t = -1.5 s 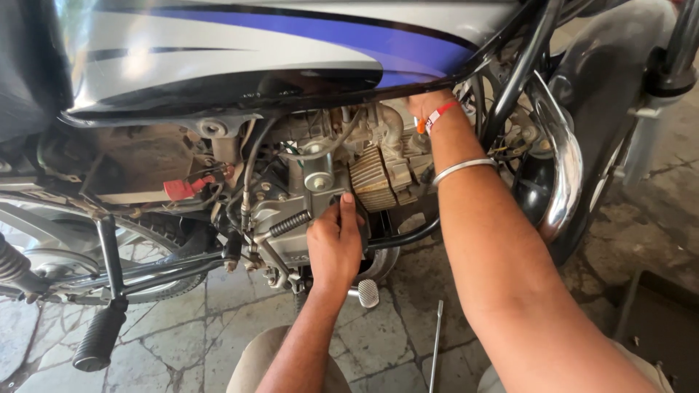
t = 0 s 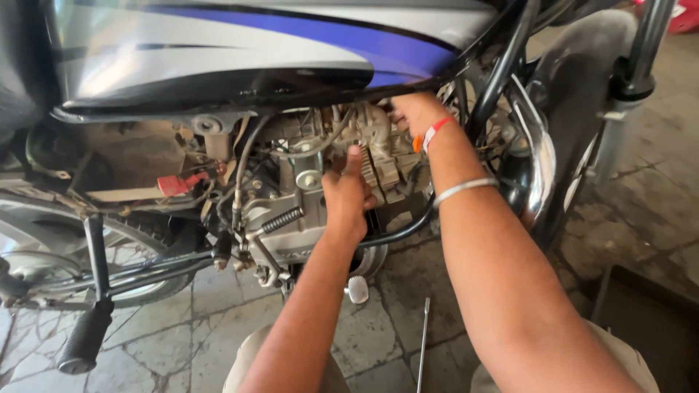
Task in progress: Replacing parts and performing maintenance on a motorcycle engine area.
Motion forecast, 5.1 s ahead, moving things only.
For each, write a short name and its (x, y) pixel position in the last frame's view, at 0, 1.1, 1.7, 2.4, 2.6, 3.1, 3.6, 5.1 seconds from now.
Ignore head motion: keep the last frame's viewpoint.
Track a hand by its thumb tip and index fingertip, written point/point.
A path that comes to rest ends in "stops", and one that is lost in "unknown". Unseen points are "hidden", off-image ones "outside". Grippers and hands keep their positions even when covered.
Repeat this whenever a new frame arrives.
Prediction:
left hand: (355, 151)/(358, 161) (350, 144)/(349, 163) (351, 146)/(351, 166) stops
right hand: (380, 83)/(384, 91) (373, 91)/(379, 93) (379, 73)/(383, 69) (379, 59)/(374, 67) (395, 55)/(383, 65) (373, 76)/(373, 80) (386, 63)/(379, 73) (398, 59)/(387, 66)

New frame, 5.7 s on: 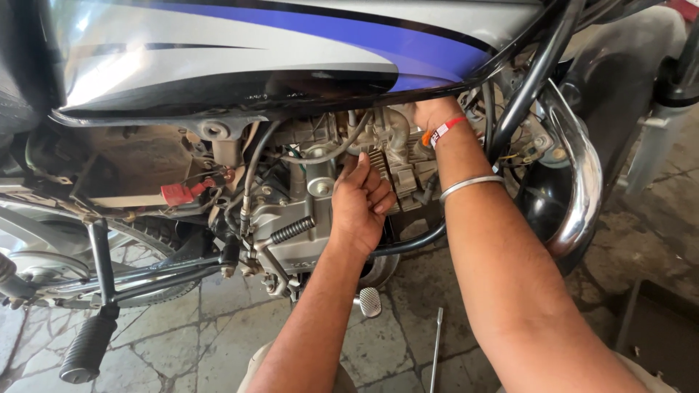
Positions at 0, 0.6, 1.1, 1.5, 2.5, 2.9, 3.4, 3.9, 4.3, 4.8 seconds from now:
silver ring spanner: hidden hidden hidden hidden (424, 132) (433, 127) (447, 120) (430, 247) (392, 379) outside
left hand: (364, 154)/(363, 170) (363, 153)/(361, 168) (366, 148)/(363, 167) (365, 147)/(364, 163) (364, 147)/(361, 164) (364, 147)/(362, 165) (362, 170)/(376, 174) (378, 198)/(386, 206) (413, 214)/(421, 210) (446, 325)/(451, 306)
right hand: (410, 61)/(401, 67) (408, 60)/(396, 71) (413, 72)/(407, 86) (392, 89)/(398, 100) (407, 75)/(407, 89) (393, 87)/(397, 102) (418, 120)/(414, 132) (415, 251)/(406, 253) (393, 384)/(405, 392) (447, 301)/(433, 292)

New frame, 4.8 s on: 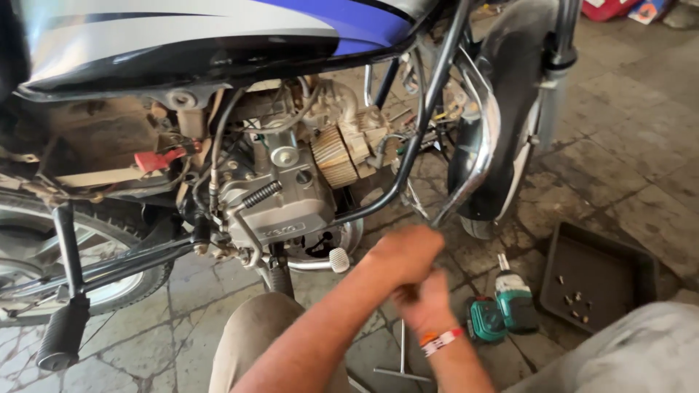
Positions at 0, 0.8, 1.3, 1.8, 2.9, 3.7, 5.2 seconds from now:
left hand: (423, 272)/(425, 256) (342, 141)/(334, 144) (368, 139)/(343, 124) (349, 133)/(325, 123) (339, 130)/(346, 126) (333, 125)/(343, 121) (337, 127)/(343, 120)
right hand: (422, 257)/(409, 251) (677, 286)/(671, 300) (640, 278)/(623, 274) (631, 245)/(603, 221) (346, 135)/(348, 127) (352, 111)/(357, 90) (352, 112)/(342, 95)

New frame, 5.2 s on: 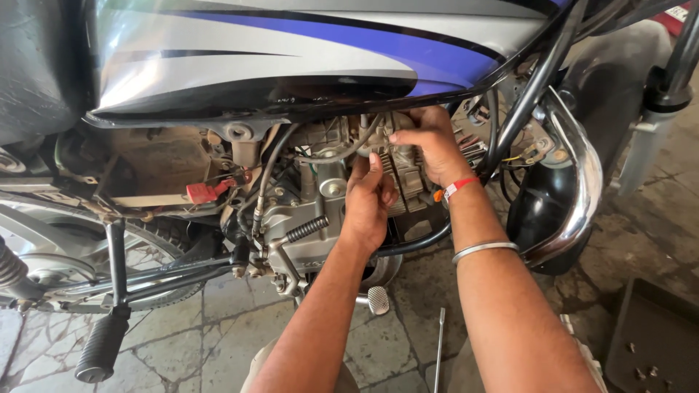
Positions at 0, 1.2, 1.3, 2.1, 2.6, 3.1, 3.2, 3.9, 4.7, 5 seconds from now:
small dark intake spacer: hidden hidden hidden (405, 163) (420, 242) (673, 365) (662, 390) hidden hidden hidden
black spark plug cap with lead: (438, 189) (438, 189) (438, 189) (438, 189) (438, 189) (438, 189) (438, 189) (418, 183) (425, 182) (427, 179)
left hand: (375, 155)/(382, 146) (374, 151)/(381, 146) (376, 152)/(382, 145) (376, 156)/(381, 149) (373, 157)/(382, 161) (350, 163)/(360, 158) (348, 168)/(359, 161) (407, 194)/(416, 205) (403, 195)/(409, 194) (410, 187)/(413, 191)
right hand: (393, 140)/(383, 119) (394, 137)/(391, 98) (394, 140)/(391, 96) (394, 161)/(400, 156) (423, 244)/(422, 225) (692, 378)/outside (676, 387)/(691, 389) (627, 257)/(621, 237) (414, 185)/(430, 185) (417, 185)/(431, 194)

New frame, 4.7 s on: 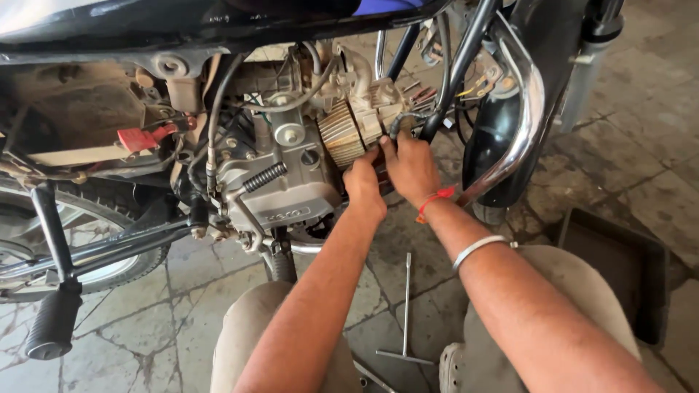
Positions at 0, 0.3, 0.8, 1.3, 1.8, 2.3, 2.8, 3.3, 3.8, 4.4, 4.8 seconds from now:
T-handle socket wrench: (406, 310) (406, 310) (406, 310) (406, 310) (406, 310) (406, 310) (406, 310) (406, 310) (401, 304) (406, 302) (434, 296)
black spark plug cap with lead: (393, 130) (395, 128) (395, 128) (393, 125) (402, 128) (405, 139) (407, 147) (401, 156) (407, 151) (415, 147) (415, 152)
left hand: (372, 148)/(378, 148) (378, 139)/(382, 144) (373, 146)/(380, 154) (374, 146)/(377, 154) (376, 157)/(380, 159) (388, 175)/(397, 166) (413, 172)/(430, 164) (400, 171)/(412, 159) (432, 156)/(413, 183) (437, 154)/(409, 170) (437, 159)/(407, 173)
right hand: (382, 136)/(398, 135) (385, 136)/(399, 145) (382, 130)/(396, 144) (376, 133)/(394, 137) (380, 139)/(400, 144) (408, 157)/(416, 157) (429, 152)/(431, 152) (419, 177)/(428, 154) (391, 327)/(404, 329) (397, 328)/(409, 338) (523, 304)/(437, 320)

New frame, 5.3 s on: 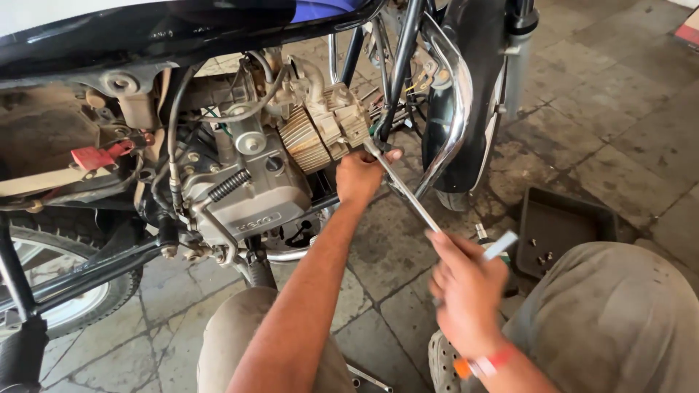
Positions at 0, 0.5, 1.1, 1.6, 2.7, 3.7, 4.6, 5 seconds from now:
T-handle socket wrench: (417, 203) (402, 193) (401, 202) (410, 198) (405, 200) (400, 194) (394, 194) (395, 199)
left hand: (399, 154)/(375, 168) (397, 153)/(379, 173) (381, 176)/(367, 170) (511, 225)/(477, 241) (454, 248)/(454, 257) (395, 180)/(406, 195) (388, 177)/(401, 189) (388, 172)/(407, 188)
right hand: (438, 239)/(430, 236) (420, 216)/(409, 219) (410, 228)/(398, 223) (417, 251)/(413, 225) (423, 253)/(417, 238) (436, 277)/(467, 257) (402, 247)/(403, 221) (422, 285)/(429, 256)

